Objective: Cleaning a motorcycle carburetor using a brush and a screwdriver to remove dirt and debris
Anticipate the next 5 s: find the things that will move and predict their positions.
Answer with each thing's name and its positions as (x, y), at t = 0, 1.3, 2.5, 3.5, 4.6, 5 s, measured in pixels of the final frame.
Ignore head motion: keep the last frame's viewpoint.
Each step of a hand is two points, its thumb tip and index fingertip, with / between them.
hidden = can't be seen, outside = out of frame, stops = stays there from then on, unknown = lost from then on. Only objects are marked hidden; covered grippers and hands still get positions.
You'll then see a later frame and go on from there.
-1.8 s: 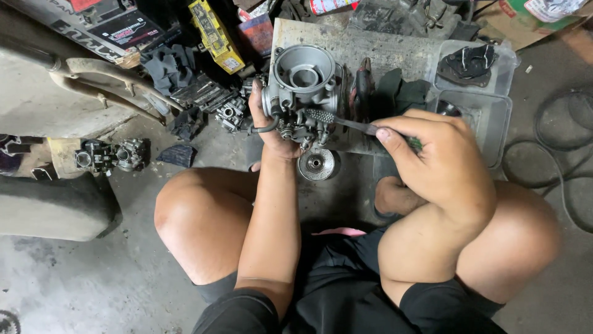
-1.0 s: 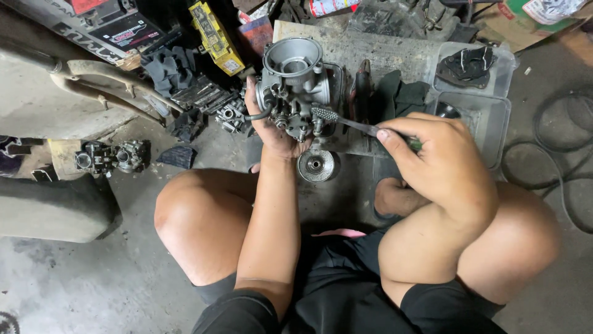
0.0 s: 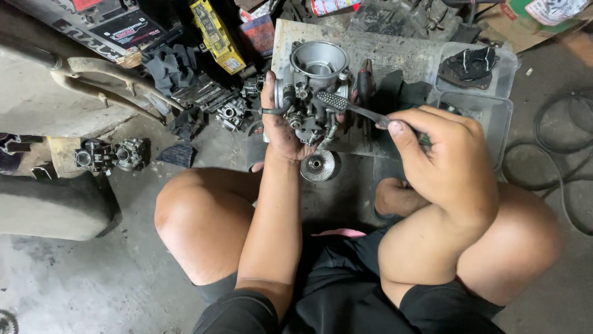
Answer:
silver motorcycle carburetor: (313, 93) (307, 91) (307, 82) (305, 83) (295, 83) (291, 87)
gray and green toothbrush: (365, 112) (375, 123) (375, 119) (372, 112) (383, 122) (368, 128)
left hand: (269, 76)/(318, 59) (261, 77)/(302, 78) (261, 69)/(302, 63) (260, 69)/(306, 58) (254, 79)/(291, 75) (254, 83)/(289, 76)
right hand: (397, 128)/(392, 120) (406, 133)/(404, 127) (395, 130)/(399, 122) (393, 121)/(395, 113) (405, 133)/(405, 121) (389, 137)/(390, 128)

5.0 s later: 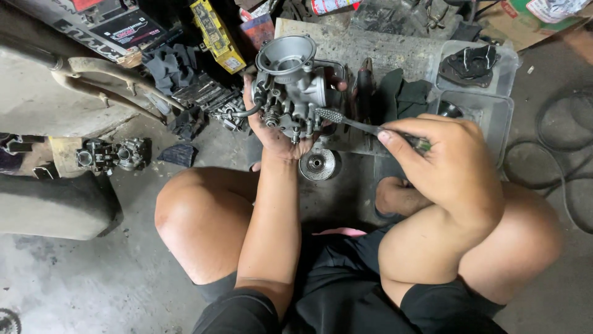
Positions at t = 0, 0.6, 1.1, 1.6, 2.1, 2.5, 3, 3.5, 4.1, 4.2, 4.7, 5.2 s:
silver motorcycle carburetor: (289, 85) (287, 94) (287, 95) (292, 96) (295, 95) (302, 94) (313, 90) (309, 72) (315, 59) (316, 59) stops
gray and green toothbrush: (366, 127) (361, 138) (369, 135) (357, 140) (357, 141) (363, 129) (363, 118) (390, 97) (372, 103) (375, 105) (378, 104) (376, 117)
left hand: (251, 82)/(287, 75) (246, 84)/(280, 72) (246, 87)/(278, 73) (248, 89)/(279, 71) (248, 90)/(282, 68) (254, 89)/(286, 70) (264, 81)/(298, 67) (271, 67)/(306, 48) (292, 78)/(295, 49) (301, 80)/(292, 47) (320, 92)/(294, 53) (313, 102)/(293, 53)
right hand: (387, 136)/(388, 127) (385, 146)/(384, 135) (392, 144)/(391, 135) (381, 146)/(375, 134) (381, 147)/(376, 138) (387, 138)/(386, 129) (387, 129)/(385, 122) (411, 114)/(415, 105) (394, 121)/(397, 107) (398, 120)/(402, 107) (401, 121)/(401, 105) (403, 127)/(399, 112)

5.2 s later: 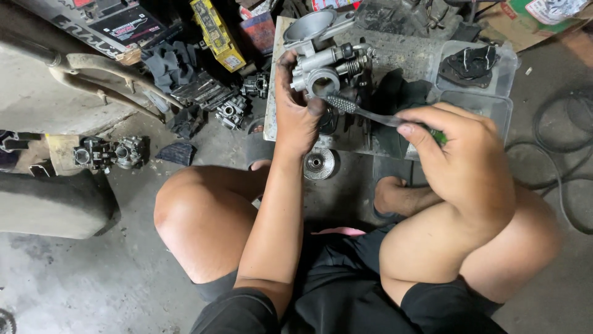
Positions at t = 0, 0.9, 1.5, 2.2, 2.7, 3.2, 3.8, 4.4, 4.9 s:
silver motorcycle carburetor: (324, 58) (326, 74) (338, 93) (337, 93) (326, 72) (350, 74) (346, 90) (325, 72) (328, 88)
gray and green toothbrush: (380, 118) (391, 114) (406, 109) (405, 106) (376, 88) (378, 80) (361, 106) (420, 54) (374, 62)
left hand: (317, 102)/(297, 54) (308, 103)/(307, 55) (279, 82)/(327, 76) (281, 75)/(336, 77) (288, 76)/(333, 64) (318, 90)/(345, 80) (311, 78)/(348, 74) (276, 70)/(328, 46) (285, 78)/(315, 65)
right hand: (406, 128)/(403, 114) (416, 130)/(413, 115) (427, 121)/(433, 110) (429, 122)/(432, 110) (365, 121)/(394, 81) (352, 109)/(385, 73) (358, 127)/(369, 85) (412, 88)/(429, 63) (337, 127)/(365, 67)

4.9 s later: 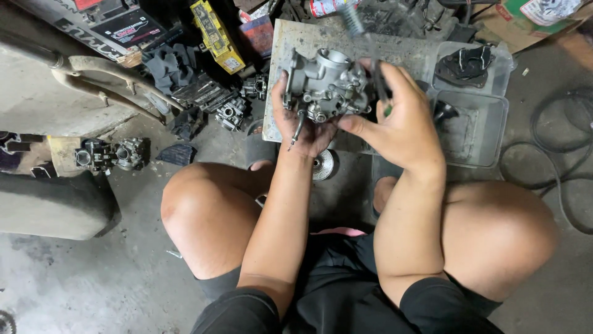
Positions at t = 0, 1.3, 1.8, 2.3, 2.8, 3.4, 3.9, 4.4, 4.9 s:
silver motorcycle carburetor: (326, 86) (360, 65) (371, 58) (370, 62) (364, 71) (353, 83) (335, 92) (298, 84) (293, 82)
gray and green toothbrush: (372, 60) (428, 44) (436, 42) (428, 40) (417, 40) (401, 50) (374, 53) hidden hidden
left hand: (283, 77)/(313, 64) (327, 84)/(326, 73) (336, 81)/(335, 70) (333, 84)/(324, 63) (349, 134)/(310, 34) (266, 78)/(323, 37) (297, 71)/(332, 59) (252, 74)/(282, 59) (229, 65)/(263, 64)
right hand: (335, 125)/(363, 65) (352, 104)/(400, 48) (369, 96)/(404, 51) (401, 78)/(397, 67) (394, 76)/(389, 77) (381, 85)/(378, 77) (349, 102)/(353, 74) (365, 108)/(362, 87) (337, 114)/(340, 113)

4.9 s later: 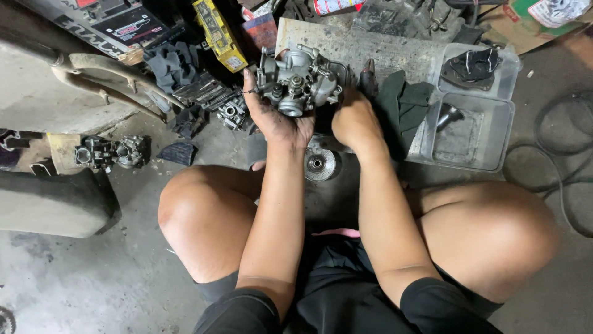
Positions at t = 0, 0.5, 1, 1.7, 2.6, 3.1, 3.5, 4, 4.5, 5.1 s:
silver motorcycle carburetor: (298, 80) (296, 80) (287, 76) (288, 72) (296, 73) (295, 82) (305, 86) (313, 89) (318, 93) (340, 110)
gray and green toothbrush: hidden hidden (372, 78) (357, 92) (361, 88) (381, 83) (382, 78) (382, 80) (393, 74) hidden
left hand: (234, 62)/(269, 61) (236, 63)/(274, 57) (250, 59)/(274, 51) (234, 63)/(271, 49) (236, 71)/(282, 56) (232, 67)/(278, 59) (248, 61)/(294, 64) (260, 59)/(304, 66) (261, 61)/(310, 66) (303, 86)/(313, 75)
right hand: (341, 113)/(344, 111) (357, 115)/(359, 112) (394, 87)/(384, 83) (378, 92)/(371, 91) (383, 87)/(375, 87) (406, 87)/(396, 86) (407, 82)/(397, 81) (405, 85)/(396, 84) (415, 82)/(407, 82) (352, 113)/(350, 114)

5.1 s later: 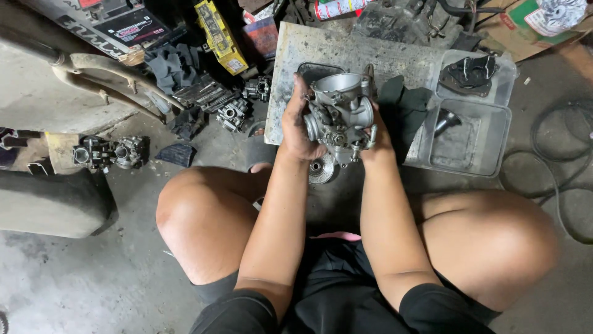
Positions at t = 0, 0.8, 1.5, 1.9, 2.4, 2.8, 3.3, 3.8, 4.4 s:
silver motorcycle carburetor: (339, 113) (324, 102) (334, 112) (314, 102) (316, 104) (319, 106) (318, 105) (313, 103) (346, 114)
black and red screwdriver handle: (365, 90) (366, 89) (334, 63) (307, 56) (313, 62) (316, 63) (316, 62) (309, 60) (330, 63)
metal screwdriver shaft: hidden hidden hidden (390, 101) (410, 75) (412, 75) (408, 76) (388, 83) hidden
left hand: (302, 89)/(312, 78) (280, 55)/(331, 61) (301, 69)/(337, 71) (273, 74)/(323, 55) (275, 74)/(329, 48) (279, 75)/(332, 52) (278, 75)/(334, 52) (274, 75)/(325, 47) (325, 84)/(354, 68)
right hand: (351, 116)/(349, 117) (356, 128)/(370, 128) (374, 110)/(368, 107) (389, 102)/(387, 97) (406, 73)/(410, 70) (409, 71)/(414, 70) (406, 73)/(410, 71) (386, 90)/(390, 77) (382, 111)/(377, 98)

